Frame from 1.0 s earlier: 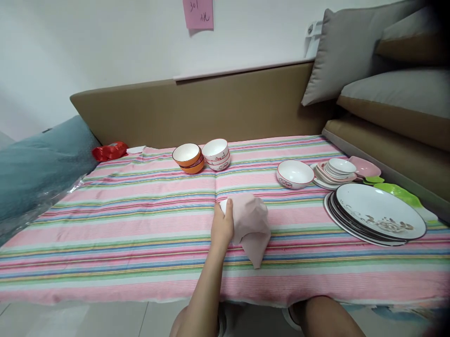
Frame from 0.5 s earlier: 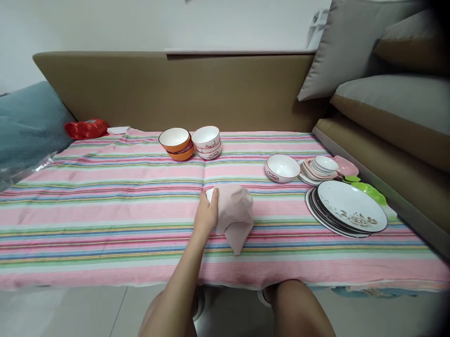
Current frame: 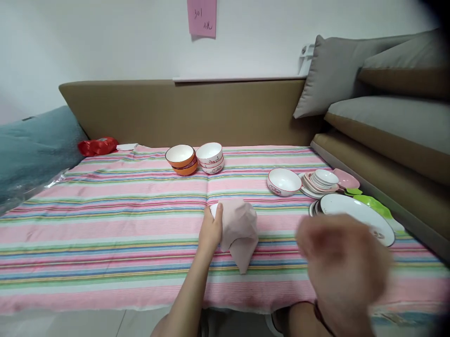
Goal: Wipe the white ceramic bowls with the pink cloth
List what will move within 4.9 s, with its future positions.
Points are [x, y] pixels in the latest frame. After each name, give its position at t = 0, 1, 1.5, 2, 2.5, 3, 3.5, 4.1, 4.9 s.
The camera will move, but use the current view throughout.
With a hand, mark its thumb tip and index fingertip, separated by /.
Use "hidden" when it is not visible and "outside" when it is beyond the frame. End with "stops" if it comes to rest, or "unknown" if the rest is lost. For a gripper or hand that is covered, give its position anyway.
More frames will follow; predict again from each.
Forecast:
pink cloth: [240, 230] [237, 229] [234, 226] [241, 224] [233, 223] [230, 226] [240, 231] [239, 230] [232, 224]
left hand: [219, 203]/[214, 204] [219, 202]/[219, 206] [214, 203]/[221, 205] [214, 201]/[219, 209] [221, 209]/[222, 208] [224, 207]/[226, 205] [217, 203]/[221, 206] stops

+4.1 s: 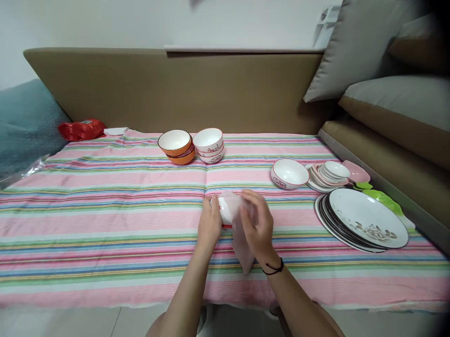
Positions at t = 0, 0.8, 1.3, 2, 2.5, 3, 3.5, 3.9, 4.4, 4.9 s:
pink cloth: [242, 230] [234, 222] [230, 215] [238, 218] [233, 214] [235, 215] [236, 216] [242, 220] [247, 237] [243, 218]
left hand: [214, 196]/[219, 200] [220, 205]/[219, 196] [222, 205]/[221, 197] [216, 196]/[219, 200] [222, 206]/[221, 202] [216, 200]/[218, 202] [217, 195]/[220, 204] [213, 194]/[218, 206] [204, 199]/[219, 198] [204, 201]/[217, 201]
right hand: [242, 208]/[238, 197] [231, 215]/[226, 216] [227, 216]/[227, 198] [236, 206]/[233, 190] [230, 214]/[218, 201] [228, 212]/[224, 198] [240, 205]/[240, 188] [244, 202]/[247, 185] [258, 200]/[249, 183] [248, 203]/[244, 184]

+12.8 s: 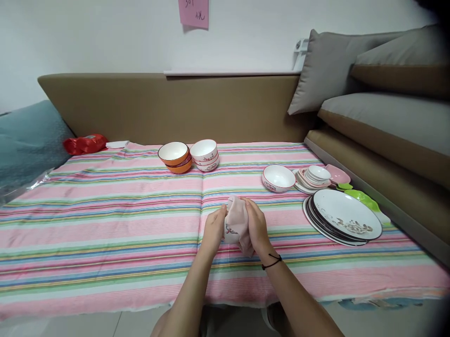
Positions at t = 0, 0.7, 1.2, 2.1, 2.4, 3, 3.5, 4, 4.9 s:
white ceramic bowl with red pattern: [232, 226] [228, 224] [229, 226] [229, 222] [228, 223] [229, 219] [235, 220] [227, 220] [227, 215]
left hand: [229, 202]/[227, 223] [221, 200]/[227, 214] [227, 204]/[223, 220] [224, 202]/[222, 216] [225, 203]/[222, 213] [222, 205]/[223, 223] [245, 221]/[244, 222] [230, 209]/[231, 217] [227, 204]/[226, 214]
right hand: [248, 202]/[241, 199] [244, 206]/[241, 200] [234, 211]/[227, 202] [238, 204]/[233, 198] [235, 206]/[231, 200] [240, 203]/[233, 196] [249, 199]/[245, 206] [240, 200]/[234, 193] [243, 198]/[237, 192]

